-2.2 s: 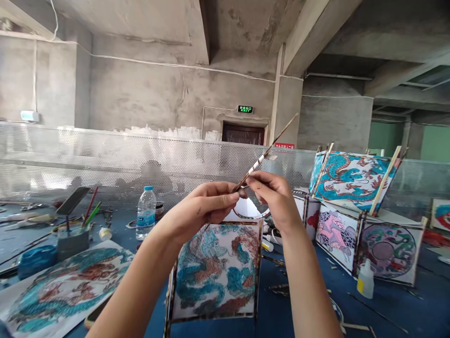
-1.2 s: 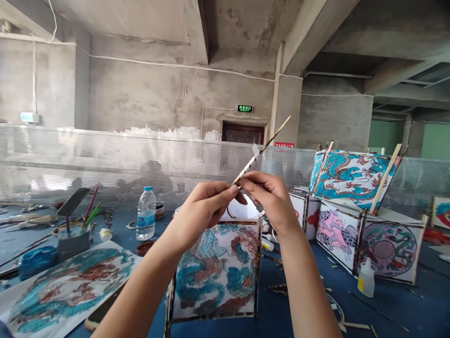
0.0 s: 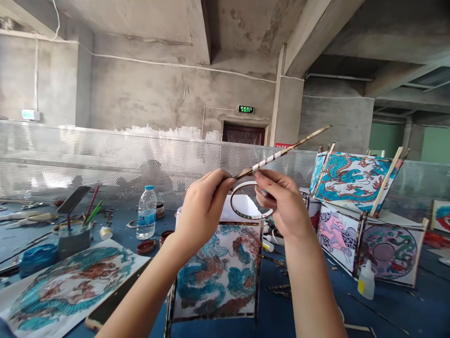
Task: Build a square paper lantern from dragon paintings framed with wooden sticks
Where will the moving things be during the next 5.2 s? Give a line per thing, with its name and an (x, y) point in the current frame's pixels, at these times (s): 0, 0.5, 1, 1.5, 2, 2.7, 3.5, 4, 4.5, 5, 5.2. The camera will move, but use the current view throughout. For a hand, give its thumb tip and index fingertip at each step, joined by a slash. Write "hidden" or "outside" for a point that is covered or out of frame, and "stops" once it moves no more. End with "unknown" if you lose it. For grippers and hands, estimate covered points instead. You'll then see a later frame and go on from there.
scorched wooden stick with spiral white tape: (272, 158) (266, 151) (260, 134) (250, 131) (254, 139) (256, 144) (269, 152) (262, 151) (272, 152) (271, 155) (268, 155)
thin roll of white tape: (252, 201) (247, 197) (245, 188) (243, 191) (241, 195) (244, 197) (247, 195) (244, 196) (240, 200) stops
left hand: (232, 180)/(232, 194) (228, 177)/(231, 189) (228, 171)/(228, 189) (229, 172)/(227, 183) (229, 173)/(227, 184) (237, 179)/(231, 188) (238, 183)/(243, 190) (237, 181)/(235, 178) (240, 183)/(238, 184) stops
right hand: (256, 175)/(250, 177) (252, 172)/(242, 162) (249, 178)/(240, 174) (246, 175)/(244, 178) (242, 179)/(244, 184) (243, 179)/(245, 186) (245, 178)/(244, 183) (245, 179)/(247, 184) (243, 181)/(244, 187) stops

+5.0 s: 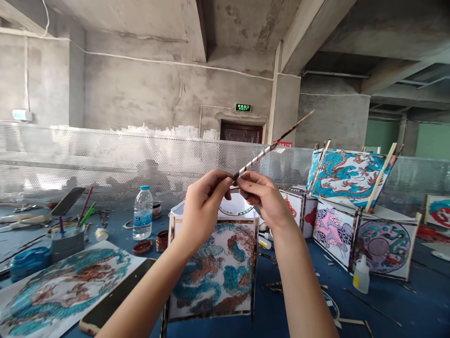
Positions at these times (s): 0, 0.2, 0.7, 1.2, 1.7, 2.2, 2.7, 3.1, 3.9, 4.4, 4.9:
scorched wooden stick with spiral white tape: (264, 153) (261, 153) (259, 153) (263, 155) (263, 158) (263, 147) (255, 148) (249, 147) (247, 140) (250, 142) (244, 136)
thin roll of white tape: (236, 201) (237, 200) (238, 199) (238, 203) (240, 204) (249, 193) (245, 192) (241, 190) (236, 191) (236, 192) (240, 192)
left hand: (232, 181)/(237, 184) (231, 181)/(234, 182) (237, 186)/(232, 185) (237, 186)/(235, 182) (234, 184)/(239, 186) (236, 190)/(245, 173) (227, 185)/(233, 174) (227, 184)/(230, 174) stops
right hand: (238, 179)/(240, 186) (236, 180)/(238, 185) (237, 179)/(238, 184) (240, 183)/(241, 186) (239, 182)/(240, 187) (246, 175)/(245, 178) (241, 176)/(236, 172) (239, 178)/(233, 168) (242, 177)/(241, 176) (239, 176)/(237, 177) (234, 176)/(233, 182)

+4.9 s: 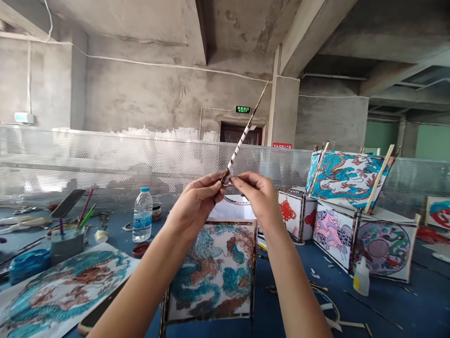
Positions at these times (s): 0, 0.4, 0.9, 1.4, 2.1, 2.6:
scorched wooden stick with spiral white tape: (242, 139) (241, 141) (241, 145) (242, 144) (236, 157) (242, 156)

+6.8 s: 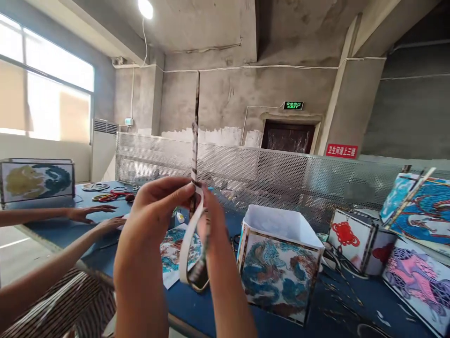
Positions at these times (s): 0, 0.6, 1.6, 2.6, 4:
scorched wooden stick with spiral white tape: (195, 153) (298, 172) (291, 181) (285, 186) (303, 190)
thin roll of white tape: (195, 246) (318, 248) (308, 255) (321, 265) (342, 267)
left hand: (195, 191)/(194, 186) (293, 202)/(292, 197) (295, 210)/(294, 208) (298, 208)/(301, 195) (309, 222)/(306, 197)
right hand: (199, 185)/(178, 181) (298, 210)/(295, 212) (296, 216)/(291, 219) (304, 217)/(302, 223) (310, 228)/(304, 229)

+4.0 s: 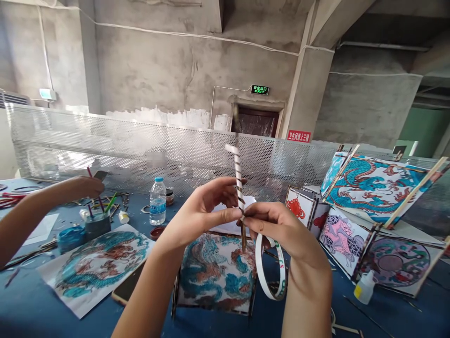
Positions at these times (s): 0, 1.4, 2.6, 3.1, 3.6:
scorched wooden stick with spiral white tape: (238, 176) (232, 179) (214, 164) (204, 167) (209, 172)
thin roll of white tape: (271, 265) (262, 255) (257, 262) (247, 241) (252, 255)
left hand: (241, 215)/(242, 183) (230, 204)/(237, 182) (232, 197)/(232, 178) (239, 202)/(232, 192) (236, 213)/(229, 202)
right hand: (243, 221)/(239, 222) (235, 230)/(242, 241) (247, 211)/(244, 218) (246, 203)/(249, 216) (241, 215)/(244, 228)

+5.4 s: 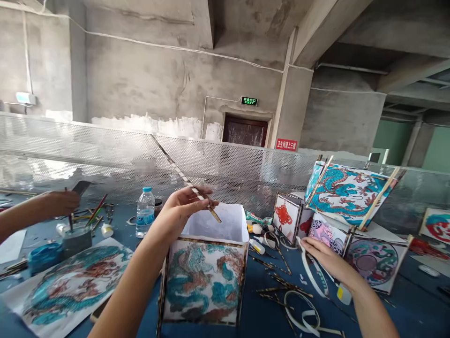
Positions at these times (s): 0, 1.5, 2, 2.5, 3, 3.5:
scorched wooden stick with spiral white tape: (186, 178) (186, 171) (183, 171) (183, 173) (185, 173) (184, 165)
thin roll of white tape: (315, 272) (316, 269) (316, 263) (304, 251) (309, 257) (286, 253)
left hand: (209, 201)/(209, 193) (213, 207)/(217, 187) (212, 208)/(216, 186) (209, 208)/(213, 185) (210, 212)/(215, 187) (208, 202)/(214, 187)
right hand: (301, 240)/(300, 244) (308, 251)/(296, 229) (295, 234)/(292, 227) (293, 245)/(287, 222) (295, 239)/(284, 220) (287, 228)/(281, 212)

